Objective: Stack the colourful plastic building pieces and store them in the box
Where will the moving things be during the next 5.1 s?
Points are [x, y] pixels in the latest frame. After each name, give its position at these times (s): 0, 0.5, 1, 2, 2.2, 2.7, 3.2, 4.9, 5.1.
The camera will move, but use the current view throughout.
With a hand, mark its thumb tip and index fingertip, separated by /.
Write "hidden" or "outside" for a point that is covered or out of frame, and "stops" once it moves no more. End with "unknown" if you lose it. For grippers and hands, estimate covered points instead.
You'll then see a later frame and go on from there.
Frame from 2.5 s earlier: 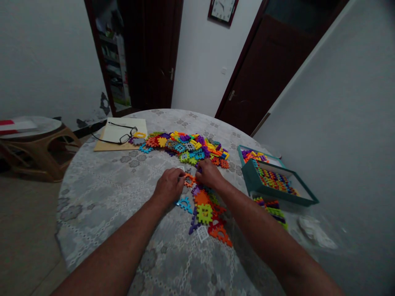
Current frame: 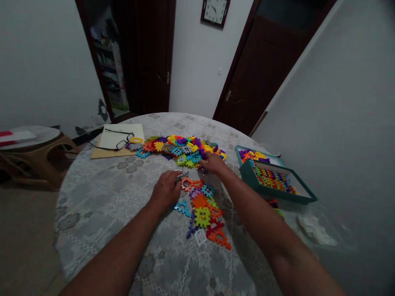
light blue triangle piece: [183, 208] [183, 208] [183, 208] [183, 208] [183, 208] [179, 228] [179, 235] stops
orange open-centred square piece: [187, 184] [187, 184] [187, 184] hidden hidden [172, 217] [170, 221] stops
left hand: [179, 182]/[183, 174] [178, 180]/[181, 172] [175, 178]/[177, 167] [187, 190]/[188, 184] [184, 186]/[186, 180] [191, 191]/[191, 186] [188, 190]/[190, 186] stops
right hand: [201, 161]/[204, 155] [191, 174]/[198, 164] [181, 169]/[185, 161] [207, 194]/[205, 191] [212, 188]/[208, 186] [205, 162]/[208, 161] [201, 160]/[205, 159] [262, 152]/[264, 150] [264, 150]/[263, 147]

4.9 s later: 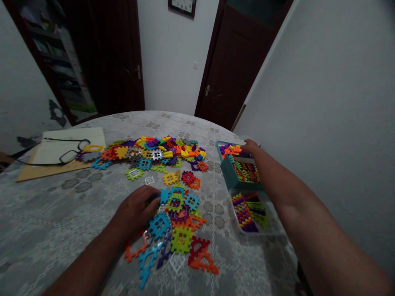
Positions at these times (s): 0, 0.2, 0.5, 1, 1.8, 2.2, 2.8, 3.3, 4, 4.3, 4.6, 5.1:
stack of green and multicoloured pieces: hidden hidden hidden hidden hidden hidden [173, 226] [168, 248] [173, 229] [175, 227] [175, 228] [175, 224]
lime green square piece: [182, 239] [182, 239] [182, 239] [181, 241] [184, 200] [182, 206] hidden hidden hidden hidden hidden hidden
orange open-centred square piece: [137, 246] [137, 246] [137, 246] [132, 240] [121, 230] [124, 234] stops
left hand: [160, 199]/[160, 198] [160, 199]/[160, 197] [161, 199]/[161, 194] [158, 288]/[163, 219] [170, 206]/[168, 191] [171, 208]/[171, 195] [168, 223]/[174, 220] [142, 235]/[148, 223] [172, 238]/[182, 222] [169, 234]/[177, 225] [171, 233]/[178, 225] [169, 230]/[176, 210]
right hand: [241, 147]/[243, 144] [243, 144]/[242, 141] [212, 191]/[203, 178] [188, 270]/[184, 228] [186, 207]/[188, 193] [190, 206]/[187, 204] [183, 227]/[173, 221] [175, 247]/[173, 246] [180, 235]/[174, 230] [190, 207]/[188, 197] [191, 204]/[190, 201] [182, 222]/[176, 218]

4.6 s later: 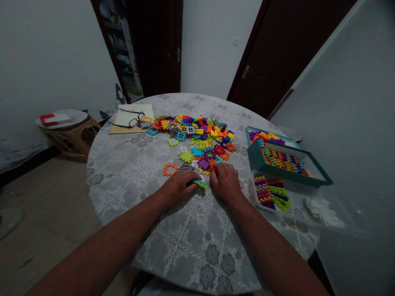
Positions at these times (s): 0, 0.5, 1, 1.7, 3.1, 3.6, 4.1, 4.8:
left hand: [196, 185]/[202, 182] [195, 183]/[202, 171] [195, 183]/[203, 176] [197, 183]/[203, 170] [198, 190]/[203, 186] [196, 188]/[205, 174] [196, 188]/[205, 173] [198, 185]/[202, 172]
right hand: [214, 172]/[213, 170] [206, 180]/[201, 177] [208, 173]/[205, 167] [214, 173]/[211, 174] [215, 171]/[211, 171] [211, 179]/[212, 185] [209, 180]/[207, 184] [202, 188]/[204, 184]

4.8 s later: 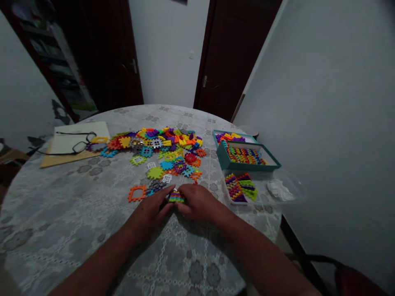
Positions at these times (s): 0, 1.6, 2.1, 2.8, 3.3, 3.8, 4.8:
stack of green and multicoloured pieces: [176, 197] [231, 147] [230, 148] stops
left hand: [172, 204]/[175, 187] [171, 202]/[175, 195] [171, 202]/[175, 195] [164, 193]/[168, 189] [157, 174]/[161, 169] [169, 187]/[173, 184] [166, 184]/[166, 182]
right hand: [177, 205]/[179, 200] [227, 146]/[230, 146] unknown

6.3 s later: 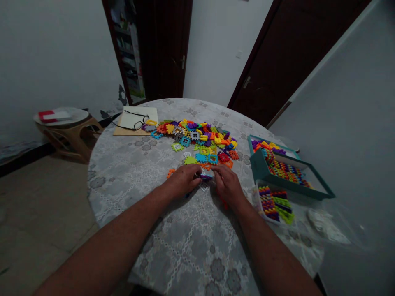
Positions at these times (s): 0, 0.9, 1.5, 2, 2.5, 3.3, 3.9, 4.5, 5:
left hand: [199, 180]/[201, 178] [197, 182]/[199, 181] [197, 182]/[199, 181] [199, 181]/[202, 178] [199, 182]/[202, 178] [198, 183]/[202, 178] [200, 184]/[207, 178] [200, 183]/[206, 179] [202, 181]/[208, 172]
right hand: [215, 173]/[209, 170] [213, 179]/[210, 180] [216, 184]/[214, 186] [217, 182]/[207, 178] [214, 171]/[208, 167] [213, 181]/[211, 183] [209, 188]/[205, 180] [207, 187]/[204, 179] [212, 184]/[210, 180]

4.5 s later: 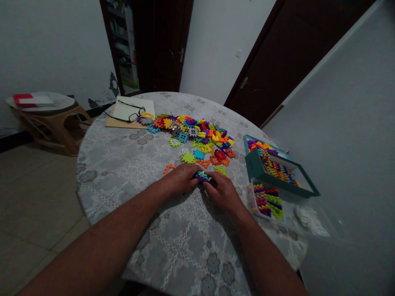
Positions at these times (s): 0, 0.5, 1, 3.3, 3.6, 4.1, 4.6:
stack of purple and blue pieces: [204, 177] [207, 175] [285, 154] [270, 159] stops
lime green gear piece: [188, 157] [188, 157] [188, 157] [188, 157] [191, 161] [199, 172] [207, 169]
left hand: [198, 180]/[204, 176] [200, 178]/[206, 169] [199, 167]/[200, 163] [180, 158]/[184, 151] [185, 166]/[189, 158] [193, 175]/[198, 170] [195, 178]/[201, 165]
right hand: [205, 183]/[202, 176] [210, 181]/[207, 177] [283, 157]/[281, 158] [277, 156]/[272, 157] [256, 157]/[251, 153] [201, 180]/[197, 173] [214, 168]/[208, 170]

